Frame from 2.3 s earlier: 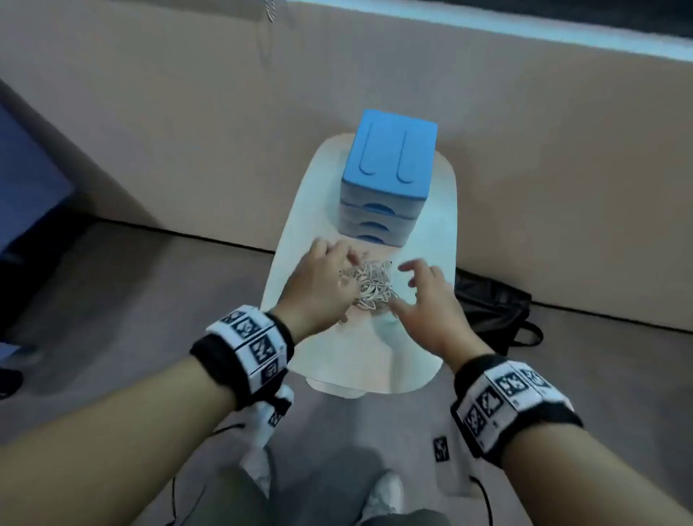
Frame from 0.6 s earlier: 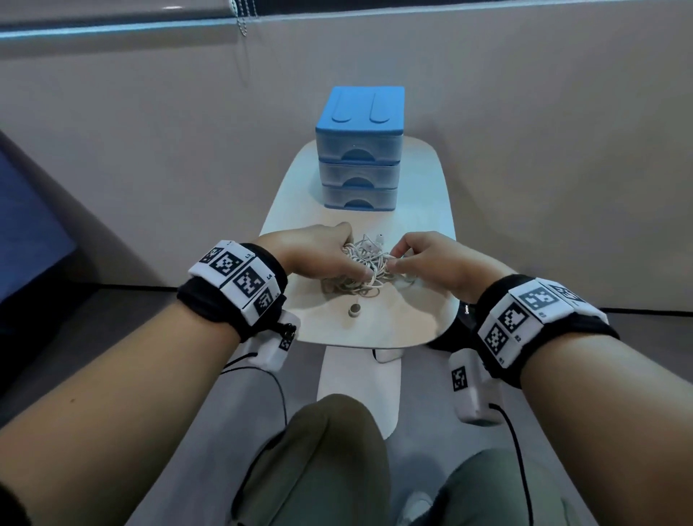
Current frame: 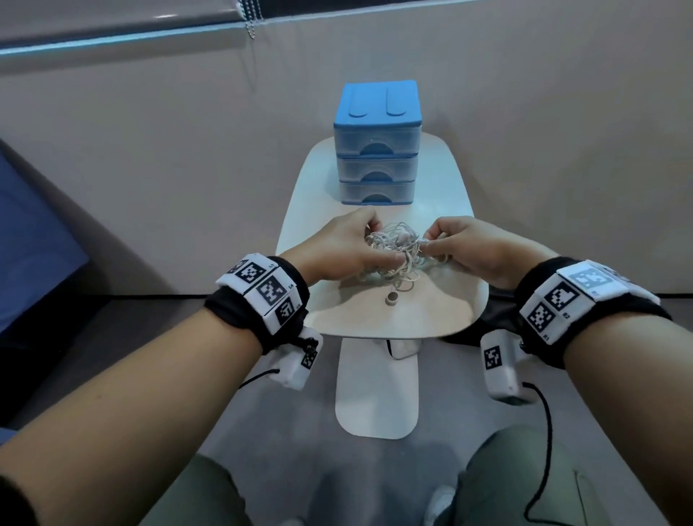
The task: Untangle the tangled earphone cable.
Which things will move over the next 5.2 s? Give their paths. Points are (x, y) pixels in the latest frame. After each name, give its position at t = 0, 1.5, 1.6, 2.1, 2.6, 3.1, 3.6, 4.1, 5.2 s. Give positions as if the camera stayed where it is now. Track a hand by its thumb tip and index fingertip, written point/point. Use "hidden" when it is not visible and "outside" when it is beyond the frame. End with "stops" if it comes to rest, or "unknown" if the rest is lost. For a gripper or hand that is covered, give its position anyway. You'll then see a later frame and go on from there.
tangled white earphones: (397, 246) (369, 169) (367, 167) (387, 192) (371, 194) (372, 210) (374, 290) (383, 296) (387, 270)
left hand: (405, 260)/(377, 240) (334, 192)/(357, 151) (337, 193)/(357, 151) (366, 206)/(367, 173) (362, 212)/(361, 175) (357, 224)/(366, 196) (342, 224)/(366, 213) (408, 301)/(403, 267) (363, 254)/(369, 243)
right hand: (416, 251)/(424, 248) (408, 158)/(409, 164) (405, 159)/(405, 168) (427, 172)/(425, 154) (383, 199)/(376, 186) (397, 210)/(392, 203) (405, 201)/(408, 211) (423, 177)/(425, 188) (409, 261)/(400, 264)

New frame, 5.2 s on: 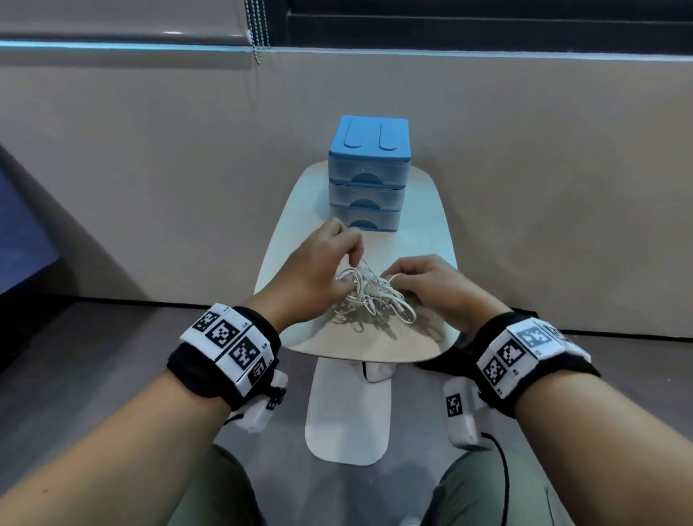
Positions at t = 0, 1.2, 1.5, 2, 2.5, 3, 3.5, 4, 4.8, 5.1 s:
tangled white earphones: (369, 294) (369, 276) (371, 277) (370, 276) (357, 273) (350, 286) (367, 308) (371, 293) (362, 277) (362, 295)
left hand: (347, 277)/(354, 267) (360, 261)/(357, 265) (362, 263)/(361, 266) (363, 263)/(367, 266) (350, 256)/(345, 264) (351, 266)/(335, 258) (362, 289)/(363, 269) (361, 279)/(362, 276) (357, 266)/(344, 257) (363, 283)/(355, 263)
right hand: (391, 287)/(382, 288) (395, 278)/(390, 277) (393, 280)/(384, 285) (390, 286)/(381, 282) (401, 254)/(405, 253) (369, 272)/(379, 281) (360, 268)/(359, 282) (367, 221)/(360, 237) (390, 269)/(399, 280) (402, 286)/(405, 298)

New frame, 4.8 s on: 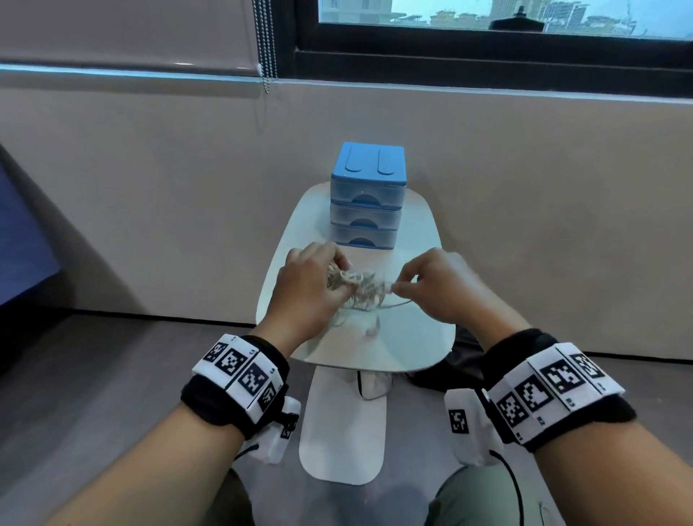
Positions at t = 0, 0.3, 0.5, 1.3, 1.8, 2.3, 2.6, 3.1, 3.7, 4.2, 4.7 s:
tangled white earphones: (362, 291) (362, 307) (362, 314) (361, 332) (365, 329) (364, 330) (364, 324) (373, 323) (367, 330) (361, 314) (366, 318)
left hand: (357, 281)/(346, 272) (363, 296)/(355, 277) (362, 287)/(352, 292) (375, 308)/(380, 312) (382, 306)/(384, 305) (382, 301)/(384, 303) (374, 280)/(373, 283) (383, 321)/(383, 292) (368, 314)/(370, 284) (364, 311)/(358, 291) (383, 328)/(375, 293)
right hand: (388, 284)/(397, 295) (399, 300)/(402, 311) (395, 307)/(397, 315) (389, 316)/(390, 324) (390, 301)/(397, 306) (387, 297)/(387, 301) (381, 314)/(395, 322) (402, 211)/(410, 223) (390, 316)/(405, 317) (392, 317)/(417, 323) (400, 311)/(406, 316)

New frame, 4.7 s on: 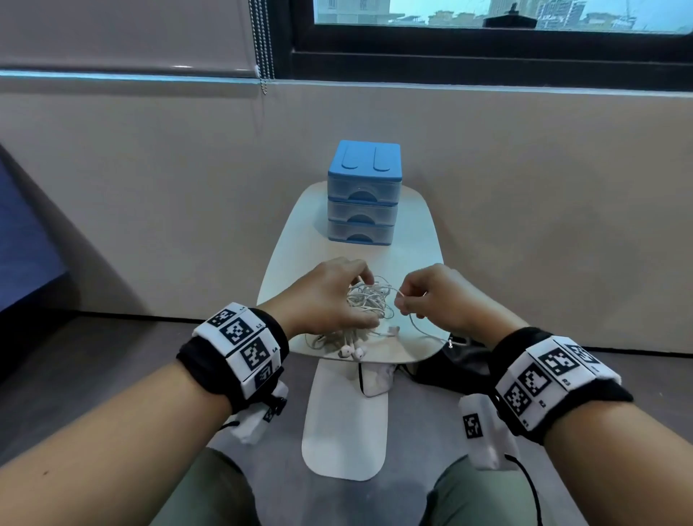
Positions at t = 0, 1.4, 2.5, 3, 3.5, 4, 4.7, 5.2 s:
tangled white earphones: (363, 311) (361, 323) (361, 324) (356, 328) (358, 316) (352, 316) (362, 297) (368, 296)
left hand: (379, 320)/(371, 286) (353, 285)/(374, 275) (372, 277)/(374, 241) (372, 291)/(366, 271) (367, 299)/(367, 287) (363, 270)/(348, 261) (333, 295)/(362, 284) (359, 302)/(360, 290)
right hand: (396, 304)/(402, 308) (382, 302)/(391, 292) (363, 281)/(368, 260) (370, 249)/(373, 260) (414, 210)/(413, 225) (426, 244)/(423, 251) (388, 284)/(385, 285) (392, 284)/(383, 290)

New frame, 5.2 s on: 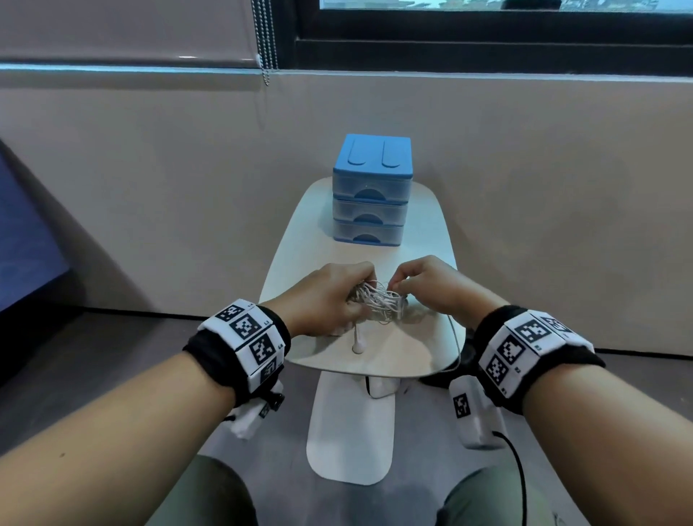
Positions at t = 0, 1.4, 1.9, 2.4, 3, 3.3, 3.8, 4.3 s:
tangled white earphones: (375, 303) (369, 306) (374, 312) (378, 304) (381, 288) (390, 285) (379, 286) (378, 287)
left hand: (365, 309)/(366, 297) (369, 289)/(368, 285) (358, 320)/(355, 316) (360, 310)/(359, 311) (381, 237)/(374, 241) (402, 268)/(395, 261) (385, 239)/(381, 248) (383, 233)/(391, 218)
right hand: (401, 290)/(391, 295) (382, 301)/(386, 307) (382, 305)/(384, 310) (383, 305)/(385, 310) (386, 266)/(392, 274) (391, 210)/(400, 227) (370, 205)/(365, 167) (396, 200)/(393, 230)

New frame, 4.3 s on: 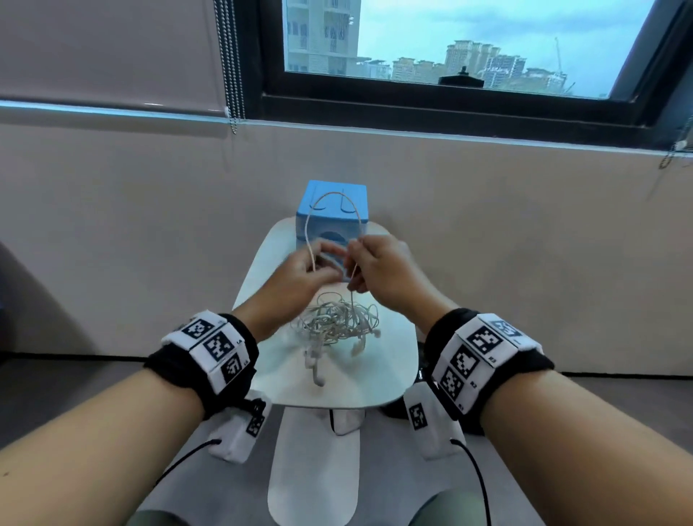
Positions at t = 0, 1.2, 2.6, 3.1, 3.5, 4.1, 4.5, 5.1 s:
tangled white earphones: (339, 322) (341, 338) (314, 365) (314, 372) (314, 370) (312, 368) (313, 372) (325, 351)
left hand: (343, 273)/(349, 260) (343, 290)/(351, 296) (308, 356)/(315, 337) (317, 355)/(309, 340) (314, 332)/(314, 337) (312, 329)/(313, 340) (306, 334)/(317, 341) (336, 292)/(328, 293)
right hand: (353, 243)/(351, 270) (346, 301)/(341, 286) (349, 356)/(364, 377) (356, 377)/(354, 384) (356, 368)/(355, 366) (339, 366)/(348, 349) (338, 367)/(353, 348) (338, 307)/(341, 308)

